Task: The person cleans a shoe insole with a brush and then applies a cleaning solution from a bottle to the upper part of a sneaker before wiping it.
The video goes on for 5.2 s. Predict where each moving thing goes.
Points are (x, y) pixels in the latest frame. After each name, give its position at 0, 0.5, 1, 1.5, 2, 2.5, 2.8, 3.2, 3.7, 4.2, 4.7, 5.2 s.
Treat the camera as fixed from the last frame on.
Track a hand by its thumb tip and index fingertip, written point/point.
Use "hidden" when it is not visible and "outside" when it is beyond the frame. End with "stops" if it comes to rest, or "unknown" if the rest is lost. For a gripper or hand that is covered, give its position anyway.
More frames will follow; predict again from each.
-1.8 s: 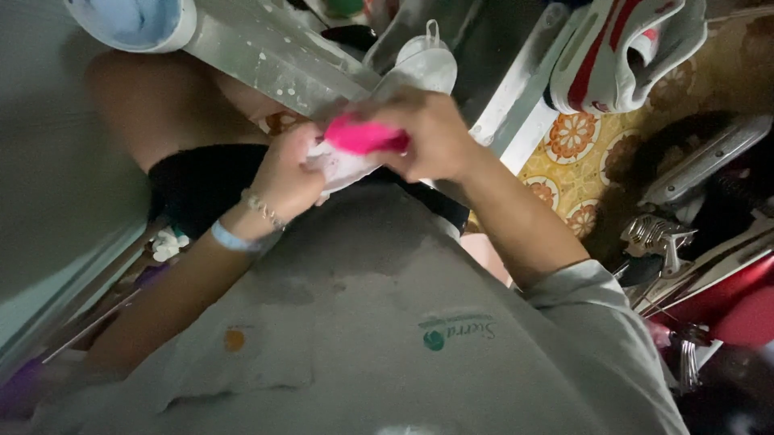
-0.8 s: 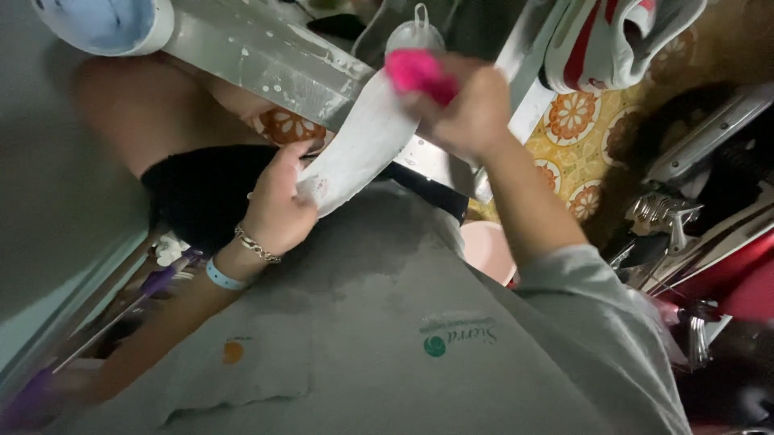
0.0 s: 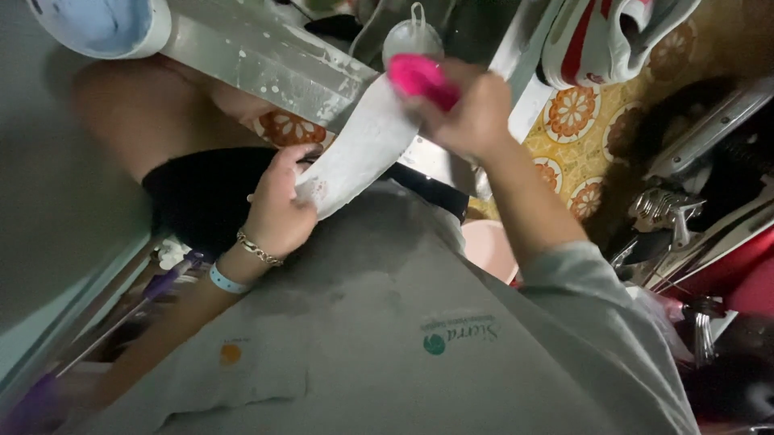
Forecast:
white shoe insole: (366, 143) (370, 144) (365, 148) (360, 165) (366, 74) (365, 29) (360, 28) outside outside stops
white shoe insole: (377, 27) (377, 27) (377, 27) (377, 27) (377, 27) (377, 27) (377, 27) (377, 27) outside outside (395, 18) (374, 69)
pink scrub brush: (423, 81) (436, 92) (411, 96) (369, 131) (488, 12) (386, 97) (408, 39) outside (424, 29) (411, 52) (415, 76) (392, 78)
left hand: (302, 197)/(315, 147) (304, 200)/(316, 151) (302, 197)/(314, 151) (312, 194)/(320, 154) (337, 162)/(337, 137) (349, 141)/(339, 57) (367, 125)/(349, 35) outside (363, 20)/(357, 16) outside (354, 103)/(349, 46) (379, 111)/(360, 52)
right hand: (405, 92)/(418, 75) (429, 102)/(436, 81) (399, 118)/(399, 75) (368, 143)/(351, 128) (473, 28)/(489, 14) (376, 125)/(380, 89) (397, 72)/(416, 48) outside (426, 54)/(429, 28) (413, 64)/(419, 59) (399, 98)/(414, 74) (377, 96)/(383, 74)

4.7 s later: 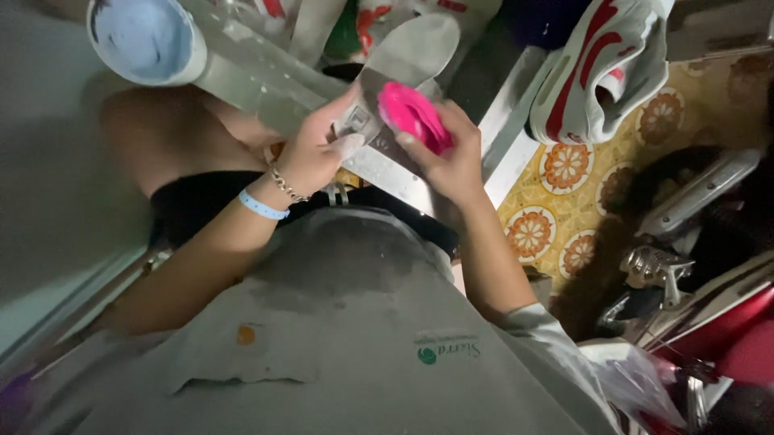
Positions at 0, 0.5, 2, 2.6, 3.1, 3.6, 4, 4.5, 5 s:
white shoe insole: (399, 66) (381, 108) (398, 77) (374, 131) (405, 87) (420, 81) (378, 131) (399, 122) (399, 125)
pink scrub brush: (414, 116) (393, 116) (390, 113) (398, 104) (399, 108) (389, 138) (397, 117) (395, 135) (380, 140)
left hand: (358, 134)/(358, 86) (378, 143)/(367, 92) (378, 145)/(362, 79) (366, 155)/(371, 101) (360, 155)/(382, 102) (360, 154)/(371, 105) (369, 150)/(379, 109) (351, 174)/(360, 141) (341, 177)/(356, 151)
right hand: (397, 134)/(413, 115) (378, 130)/(385, 112) (384, 129)/(385, 118) (386, 114)/(393, 107) (389, 132)/(397, 123) (375, 155)/(381, 136) (384, 138)/(396, 123) (385, 154)/(395, 143) (371, 157)/(377, 142)

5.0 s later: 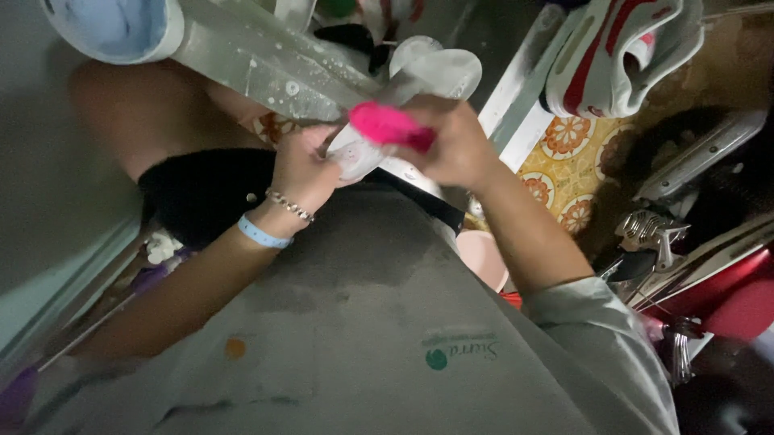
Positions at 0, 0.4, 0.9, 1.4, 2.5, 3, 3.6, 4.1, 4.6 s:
white shoe insole: (405, 103) (390, 121) (389, 130) (382, 133) (371, 142) (382, 141) (385, 50) (333, 108) (337, 106)
pink scrub brush: (391, 127) (436, 87) (404, 125) (437, 98) (396, 122) (372, 140) (450, 54) (430, 61) (453, 40)
left hand: (347, 165)/(362, 136) (352, 161)/(359, 140) (326, 172)/(344, 138) (319, 164)/(336, 139) (318, 160)/(342, 129) (309, 155)/(336, 129) (366, 141)/(360, 124) (270, 107)/(238, 81) (290, 154)/(301, 124)
right hand: (382, 145)/(387, 128) (425, 101)/(434, 91) (396, 147)/(403, 125) (423, 119)/(424, 95) (383, 145)/(389, 127) (377, 159)/(370, 127) (390, 100)/(437, 32) (438, 86)/(444, 100) (438, 60)/(450, 49)

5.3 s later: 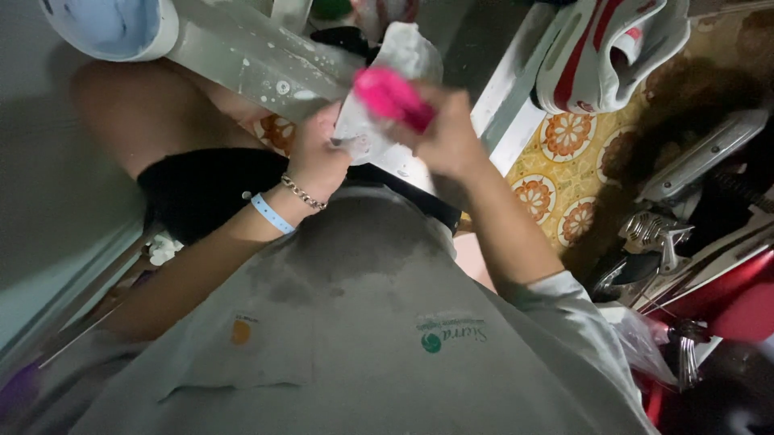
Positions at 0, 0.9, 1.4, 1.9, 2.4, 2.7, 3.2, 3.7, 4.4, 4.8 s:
white shoe insole: (381, 97) (394, 87) (394, 89) (379, 118) (382, 116) (381, 115) (384, 114) (383, 112) (406, 73) (392, 77)
pink scrub brush: (393, 98) (389, 102) (384, 107) (400, 91) (419, 79) (409, 88) (421, 75) (425, 81) (398, 134) (430, 101)
left hand: (364, 142)/(372, 116) (381, 135)/(372, 98) (365, 140)/(376, 120) (368, 145)/(380, 109) (380, 137)/(369, 97) (375, 137)/(367, 97) (380, 136)/(373, 96) (365, 136)/(359, 92) (378, 153)/(377, 79) (369, 121)/(373, 66)
right hand: (379, 126)/(388, 99) (375, 127)/(383, 107) (373, 125)/(374, 96) (385, 112)/(391, 96) (406, 107)/(413, 92) (398, 115)/(401, 100) (410, 101)/(422, 90) (418, 105)/(425, 93) (382, 156)/(394, 137) (412, 116)/(424, 101)

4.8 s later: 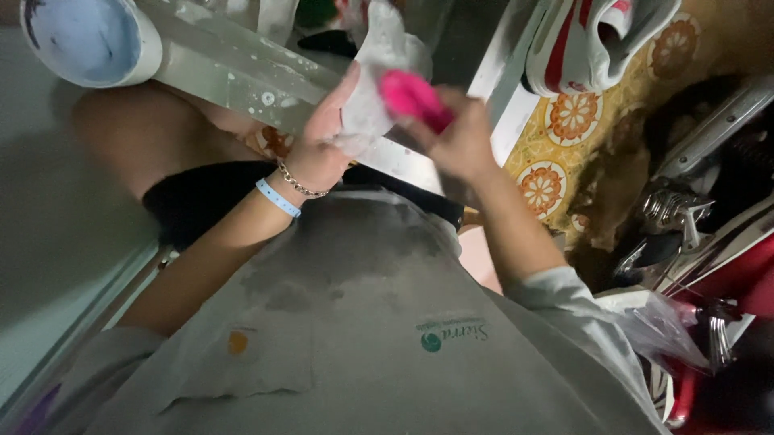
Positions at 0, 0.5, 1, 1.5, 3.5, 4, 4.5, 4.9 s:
white shoe insole: (375, 79) (380, 73) (379, 66) (373, 64) (383, 80) (370, 64) outside outside
pink scrub brush: (415, 99) (417, 88) (390, 119) (385, 132) (369, 132) (433, 62) (470, 89) (468, 87)
left hand: (354, 125)/(357, 70) (367, 131)/(360, 68) (351, 140)/(351, 68) (350, 136)/(336, 58) (356, 144)/(339, 140) (350, 67)/(372, 51) outside outside
right hand: (398, 116)/(410, 100) (400, 110)/(414, 90) (386, 142)/(383, 116) (372, 156)/(373, 129) (371, 137)/(368, 118) (418, 83)/(429, 63) (455, 109)/(474, 83) (451, 107)/(470, 74)

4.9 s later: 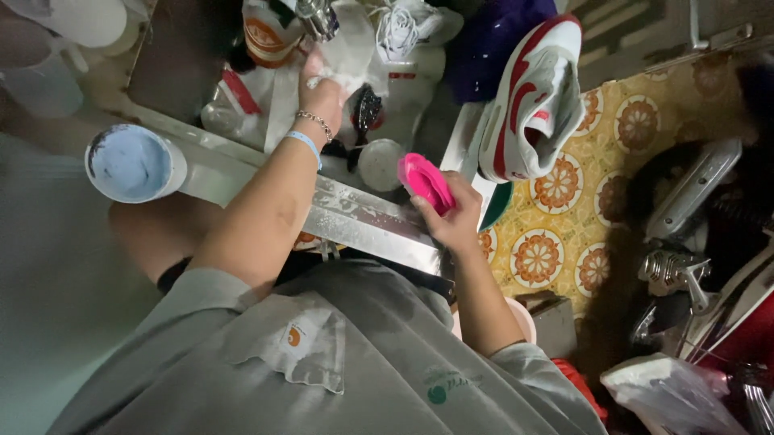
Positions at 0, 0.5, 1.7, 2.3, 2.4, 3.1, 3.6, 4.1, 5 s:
white shoe insole: (348, 46) (364, 66) (320, 167) (293, 195) (298, 187) (335, 185) stops
pink scrub brush: (426, 184) (428, 180) (425, 134) (371, 169) (375, 162) (371, 178) (359, 197) (330, 204) (322, 209)
left hand: (340, 84)/(325, 40) (354, 71)/(358, 67) (272, 156)/(254, 136) (279, 237)/(277, 215) (291, 232)/(294, 209) (338, 239)/(316, 197) (336, 240)/(312, 195) (335, 241)/(307, 194) (322, 232)/(292, 188)
right hand: (413, 200)/(427, 174) (416, 197)/(430, 172) (407, 145)/(423, 122) (369, 182)/(387, 171) (386, 177)/(389, 164) (360, 204)/(364, 186) (356, 216)/(355, 195) (329, 215)/(328, 193) (322, 216)/(322, 195)

